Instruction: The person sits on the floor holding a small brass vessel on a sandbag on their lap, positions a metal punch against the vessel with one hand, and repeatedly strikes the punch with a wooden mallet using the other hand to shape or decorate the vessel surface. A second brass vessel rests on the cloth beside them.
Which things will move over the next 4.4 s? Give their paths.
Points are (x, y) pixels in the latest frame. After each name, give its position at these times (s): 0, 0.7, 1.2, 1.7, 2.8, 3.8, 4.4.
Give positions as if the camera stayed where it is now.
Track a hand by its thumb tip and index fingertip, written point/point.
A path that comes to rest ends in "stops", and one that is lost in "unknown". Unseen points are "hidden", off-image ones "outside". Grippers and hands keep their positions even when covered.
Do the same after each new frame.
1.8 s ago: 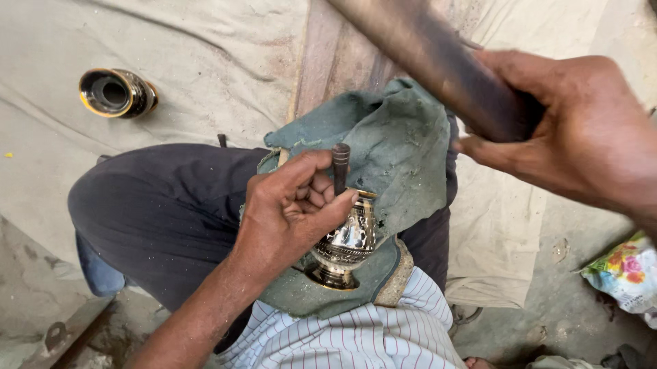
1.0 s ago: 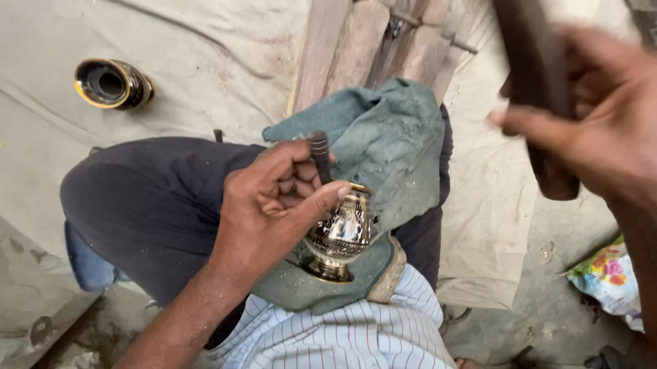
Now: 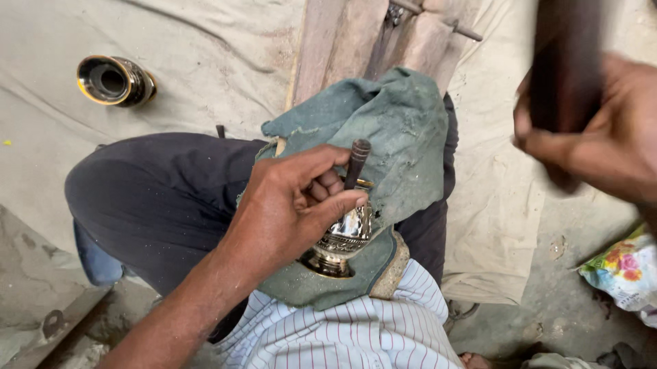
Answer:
wooden mallet stick: (567, 67) (587, 70) (476, 140) (534, 31) (436, 108) (533, 103) (579, 122)
dark metal punch: (354, 169) (340, 182) (359, 179) (335, 157) (337, 161) (322, 145) (378, 163)
left hand: (358, 201)/(353, 163) (350, 209)/(338, 166) (356, 211)/(354, 166) (347, 189)/(346, 155) (349, 187)/(333, 176) (333, 174)/(336, 148) (371, 197)/(383, 154)
right hand: (523, 155)/(500, 126) (520, 143)/(521, 107) (524, 189)/(505, 158) (525, 124)/(543, 90) (525, 109)/(505, 82) (489, 174)/(502, 150) (538, 207)/(547, 179)

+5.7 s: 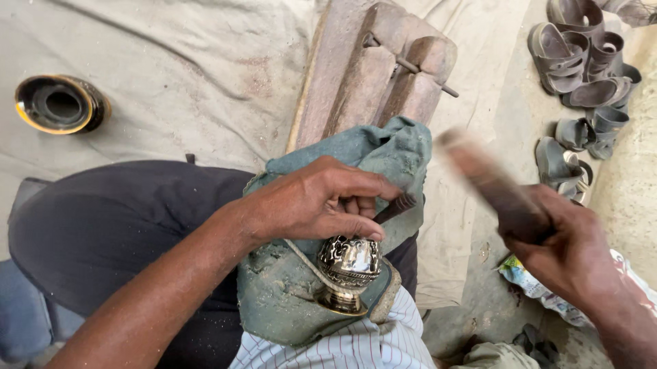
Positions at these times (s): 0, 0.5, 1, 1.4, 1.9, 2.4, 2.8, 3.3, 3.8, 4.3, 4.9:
wooden mallet stick: (495, 190) (577, 172) (565, 186) (600, 229) (446, 223) (420, 215) (524, 222) (504, 222) (415, 253) (483, 217) (427, 236)
dark metal punch: (391, 211) (391, 213) (393, 215) (402, 215) (352, 192) (364, 200) (384, 224) (391, 236) (395, 248) (384, 226) (391, 231)
left hand: (380, 239)/(401, 194) (378, 240)/(401, 198) (375, 240)/(399, 199) (382, 239)/(406, 202) (369, 211)/(370, 176) (377, 225)/(379, 193) (381, 255)/(386, 214) (380, 264)/(396, 222) (379, 274)/(400, 238) (370, 259)/(382, 219) (378, 263)/(397, 221)
right hand: (512, 225)/(508, 202) (514, 232)/(521, 211) (517, 232)/(519, 212) (547, 221)/(582, 210) (416, 270)/(422, 246) (399, 273)/(397, 241) (454, 274)/(466, 231) (447, 270)/(455, 250) (415, 299)/(426, 288) (444, 265)/(453, 247) (444, 292)/(446, 277)

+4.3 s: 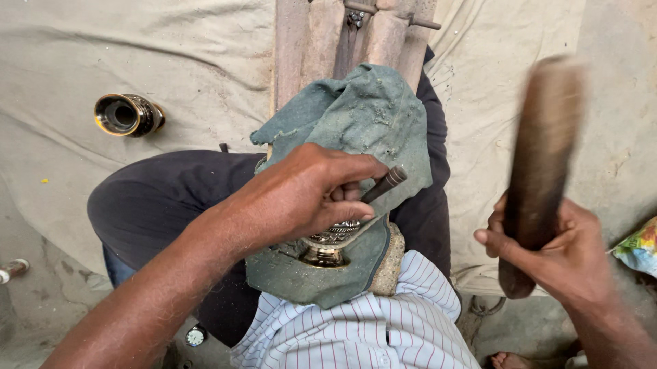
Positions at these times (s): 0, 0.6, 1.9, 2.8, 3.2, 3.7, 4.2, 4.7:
wooden mallet stick: (539, 176) (473, 207) (520, 204) (426, 200) (427, 202) (546, 191) (533, 190) (557, 217)
dark metal punch: (381, 188) (384, 192) (393, 198) (312, 136) (301, 138) (357, 181) (390, 198) (398, 216)
left hand: (364, 222)/(381, 182) (371, 225)/(393, 181) (373, 226)/(401, 185) (332, 153)/(324, 124) (323, 146)/(314, 123) (353, 212)/(366, 162) (368, 228)/(403, 183) (367, 241)/(406, 206)
right hand: (487, 236)/(502, 216) (496, 270)/(500, 253) (498, 263)/(514, 247) (405, 250)/(409, 228) (388, 255)/(393, 240) (424, 242)/(441, 214) (519, 235)/(527, 226) (522, 239)/(541, 225)

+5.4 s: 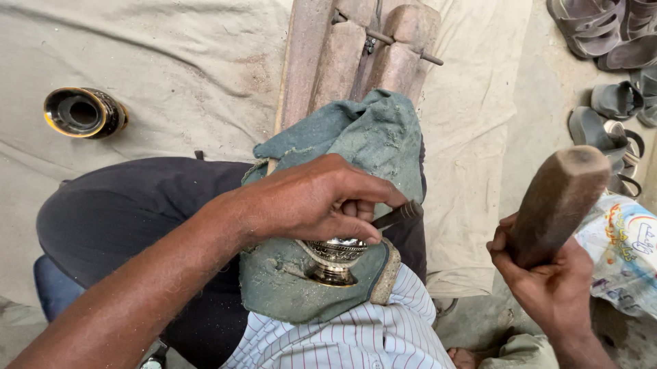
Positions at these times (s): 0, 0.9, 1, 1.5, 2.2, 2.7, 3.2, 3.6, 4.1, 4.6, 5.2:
wooden mallet stick: (552, 208) (574, 201) (559, 198) (560, 197) (577, 192) (490, 200) (466, 204) (519, 216) (522, 211) (482, 205) (522, 195)
dark metal punch: (393, 217) (395, 215) (395, 216) (394, 214) (391, 213) (389, 210) (388, 208) (396, 222) (387, 207) stops
right hand: (498, 243)/(508, 225) (492, 240)/(502, 233) (492, 240)/(500, 236) (493, 238)/(502, 227) (503, 233)/(514, 222) (483, 238)/(491, 217) (455, 246)/(460, 232) (457, 246)/(465, 234) (452, 247)/(462, 235) (457, 245)/(464, 226) (458, 237)/(468, 220)

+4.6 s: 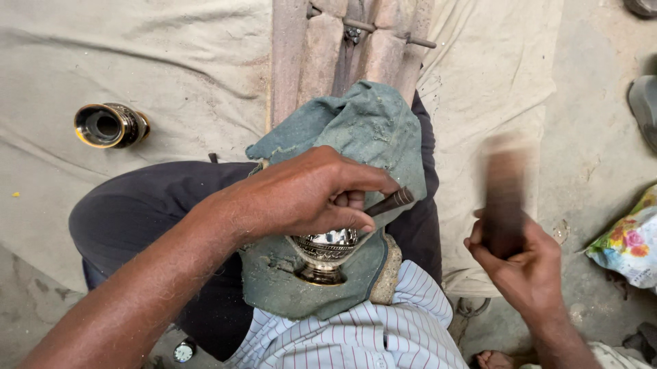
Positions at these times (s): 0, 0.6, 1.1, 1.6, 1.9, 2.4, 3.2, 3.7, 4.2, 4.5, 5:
wooden mallet stick: (505, 198) (550, 185) (563, 179) (567, 176) (498, 208) (521, 165) (486, 205) (512, 147) (611, 134) (589, 154) (594, 187)
dark metal punch: (386, 204) (387, 200) (388, 199) (390, 199) (388, 200) (375, 188) (386, 207) (377, 176) (380, 186) (376, 182) (317, 163)
left hand: (368, 235)/(395, 192) (370, 232)/(397, 192) (371, 231)/(398, 186) (368, 229)/(396, 186) (370, 231)/(398, 187) (363, 220)/(385, 175) (364, 237)/(395, 195) (365, 209)/(386, 166) (362, 218)/(386, 179) (364, 214)/(379, 176) (328, 196)/(328, 154)
right hand: (477, 241)/(485, 221) (476, 233)/(487, 214) (483, 228)/(495, 205) (486, 228)/(497, 206) (493, 235)/(490, 214) (499, 215)/(509, 191) (505, 233)/(507, 212) (499, 211)/(510, 190) (523, 189)/(536, 156) (511, 181)/(534, 146) (505, 196)/(534, 175)

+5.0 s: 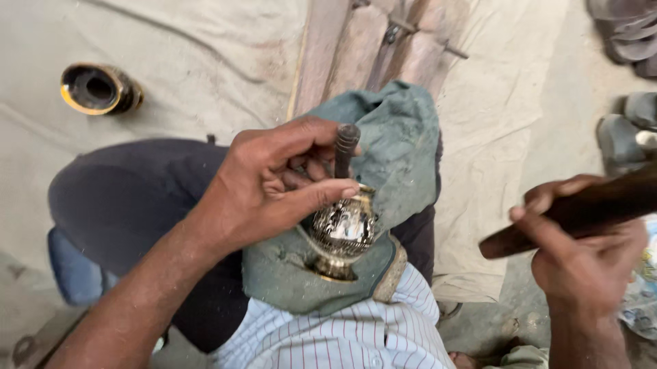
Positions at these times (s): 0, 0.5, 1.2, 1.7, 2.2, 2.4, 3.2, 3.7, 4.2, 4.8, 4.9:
wooden mallet stick: (590, 208) (455, 109) (407, 104) (439, 66) (461, 86) (483, 79) (434, 146) (469, 116) (466, 75) (560, 65) (558, 70)
dark metal punch: (344, 157) (323, 177) (325, 176) (330, 177) (338, 179) (340, 179) (348, 185) (351, 186) (308, 179) (317, 176) (318, 176)
left hand: (351, 191)/(356, 149) (340, 199)/(325, 182) (338, 199)/(325, 165) (339, 206)/(331, 164) (343, 210)/(334, 166) (346, 210)/(337, 167) (351, 213)/(350, 166) (352, 216)/(353, 167) (330, 198)/(310, 192) (334, 203)/(322, 187) (335, 202)/(325, 185)
right hand: (507, 209)/(536, 192) (497, 162)/(502, 127) (505, 146)/(477, 109) (484, 135)/(481, 88) (488, 163)/(488, 138) (493, 147)/(503, 121) (505, 187)/(489, 154) (496, 180)/(498, 149) (504, 135)/(499, 96) (488, 58)/(497, 41) (485, 67)/(492, 49)

